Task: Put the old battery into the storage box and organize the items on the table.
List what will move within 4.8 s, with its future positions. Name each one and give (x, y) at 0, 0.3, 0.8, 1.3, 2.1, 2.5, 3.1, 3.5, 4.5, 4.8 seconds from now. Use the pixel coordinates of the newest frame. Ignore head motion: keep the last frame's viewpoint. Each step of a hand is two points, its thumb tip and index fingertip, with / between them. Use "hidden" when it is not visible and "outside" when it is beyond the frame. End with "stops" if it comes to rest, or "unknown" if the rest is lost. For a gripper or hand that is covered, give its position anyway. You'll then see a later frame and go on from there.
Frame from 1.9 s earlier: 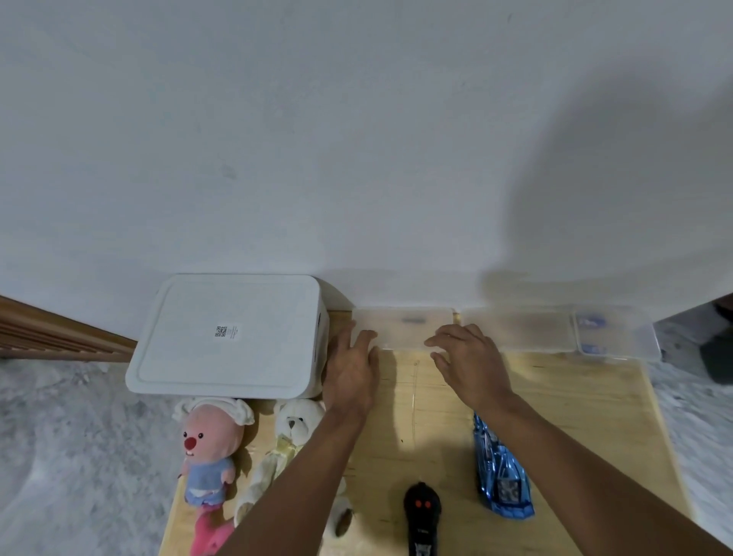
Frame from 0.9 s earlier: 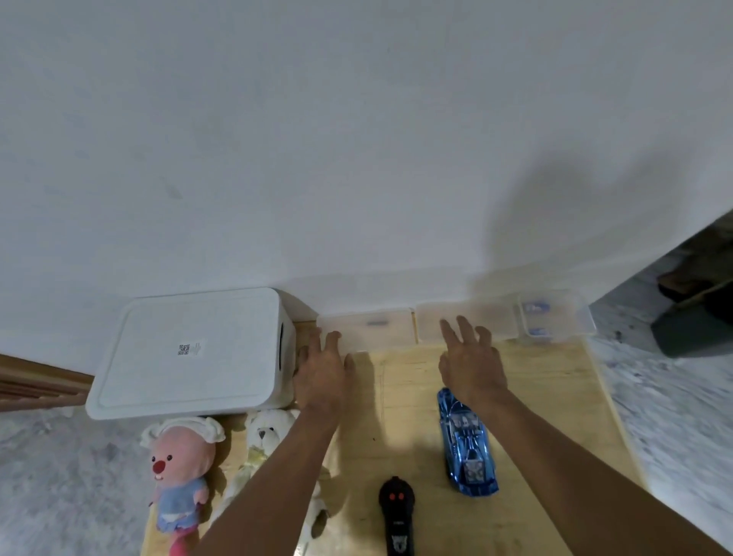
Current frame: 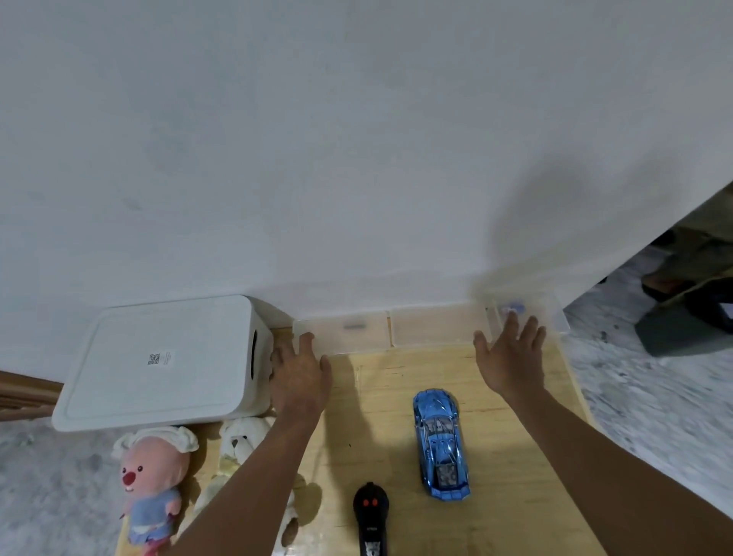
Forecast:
white storage box lid: (159, 360) (159, 360) (159, 360) (159, 360) (159, 360) (159, 360) (167, 359) (169, 356) (163, 350) (223, 333)
left hand: (324, 358)/(308, 338) (334, 364)/(315, 337) (341, 381)/(325, 343) (348, 391)/(324, 341) (261, 328)/(251, 300) (117, 378)/(96, 348) (137, 403)/(122, 354) (134, 400)/(122, 353) (113, 405)/(89, 347) (173, 399)/(144, 331)
right hand: (480, 334)/(518, 316) (470, 335)/(503, 309) (415, 373)/(419, 333) (427, 373)/(420, 335) (310, 339)/(299, 314) (219, 384)/(215, 332) (204, 396)/(223, 344) (210, 393)/(218, 350) (168, 386)/(197, 338) (227, 382)/(257, 334)

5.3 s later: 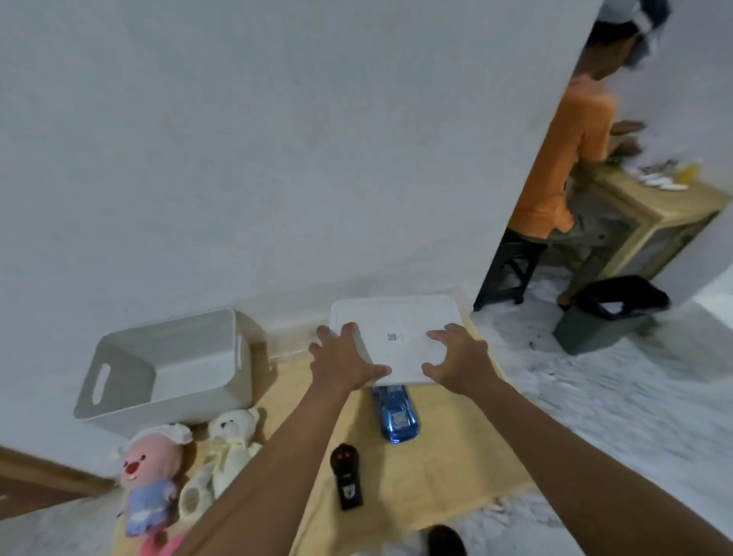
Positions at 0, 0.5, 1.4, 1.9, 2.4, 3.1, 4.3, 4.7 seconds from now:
white storage box lid: (397, 337) (484, 395) (481, 407) stops
pink plush doll in blue dress: (150, 478) (150, 478) (150, 478) (169, 466) (171, 469) (150, 463) (171, 371) (182, 382)
white teddy bear: (227, 456) (227, 456) (227, 456) (232, 463) (222, 465) (195, 464) (189, 363) (198, 374)
left hand: (391, 369)/(353, 328) (498, 429)/(448, 385) (385, 345)/(360, 336) (176, 448)/(145, 434) (169, 465)/(150, 437) (138, 472)/(118, 434) (165, 367)/(146, 345) (161, 377)/(154, 356)
right hand: (423, 368)/(431, 335) (531, 422)/(521, 391) (413, 350)/(409, 337) (223, 450)/(228, 411) (207, 473)/(216, 418) (181, 475)/(183, 417) (182, 371)/(190, 337) (196, 375)/(201, 352)

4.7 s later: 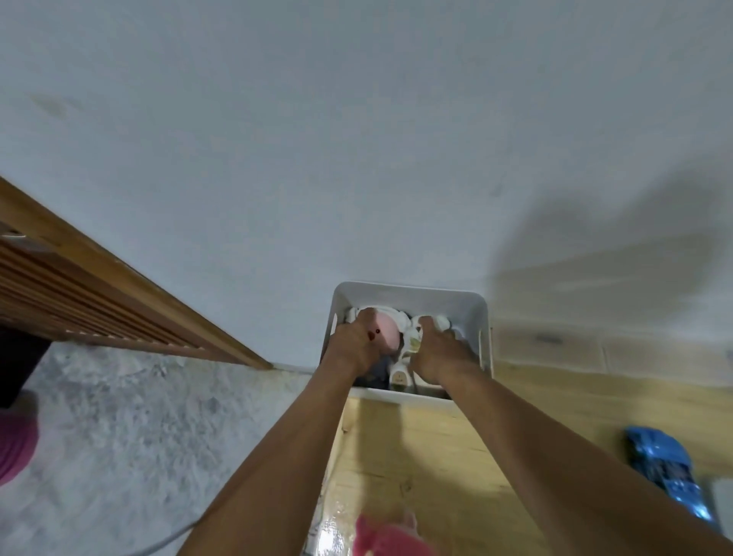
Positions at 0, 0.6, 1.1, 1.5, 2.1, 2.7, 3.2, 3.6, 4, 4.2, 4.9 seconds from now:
white storage box lid: (725, 504) (725, 504) (725, 504) (725, 504) (725, 504) (725, 504) (725, 504) (725, 504) (725, 504) (725, 504) outside
pink plush doll in blue dress: (379, 339) (371, 326) stops
white teddy bear: (419, 355) (434, 346) stops
pink plush fish: (391, 541) (391, 541) (411, 551) (423, 544) (391, 350) (393, 352) (386, 361) (384, 370) stops
black remote control: (587, 547) (587, 547) (574, 534) (575, 535) (475, 389) (430, 363) (450, 372) stops
left hand: (381, 344)/(371, 313) (454, 374)/(451, 358) outside/(420, 527) outside/(429, 551) (407, 376)/(388, 335) (394, 371)/(392, 341) (399, 376)/(390, 348) (438, 345)/(439, 327) (681, 469)/(671, 424) outside outside
right hand: (418, 356)/(420, 326) (534, 391)/(532, 367) outside/(585, 526) outside/(591, 530) (473, 412)/(464, 376) (432, 365)/(426, 342) (441, 329)/(438, 332) (515, 347)/(502, 340) outside outside outside

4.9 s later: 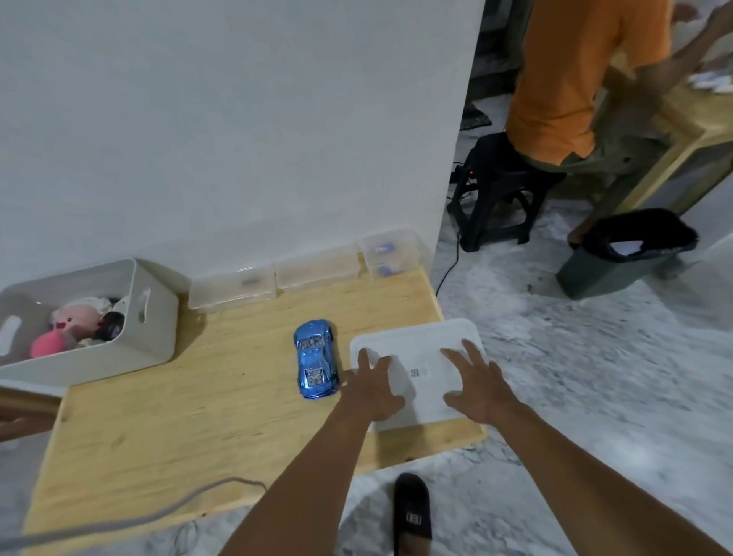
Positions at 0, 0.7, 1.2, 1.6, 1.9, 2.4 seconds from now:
white storage box lid: (419, 371) (370, 309) (135, 299) (63, 317) (77, 311) (85, 311)
left hand: (401, 400)/(388, 355) (352, 333)/(338, 295) (100, 330)/(77, 294) (18, 341)/(5, 305) (34, 334)/(27, 300) (38, 334)/(17, 295)
right hand: (448, 396)/(444, 350) (396, 339)/(394, 290) (142, 333)/(148, 276) (41, 347)/(66, 296) (51, 339)/(75, 294) (58, 338)/(99, 285)

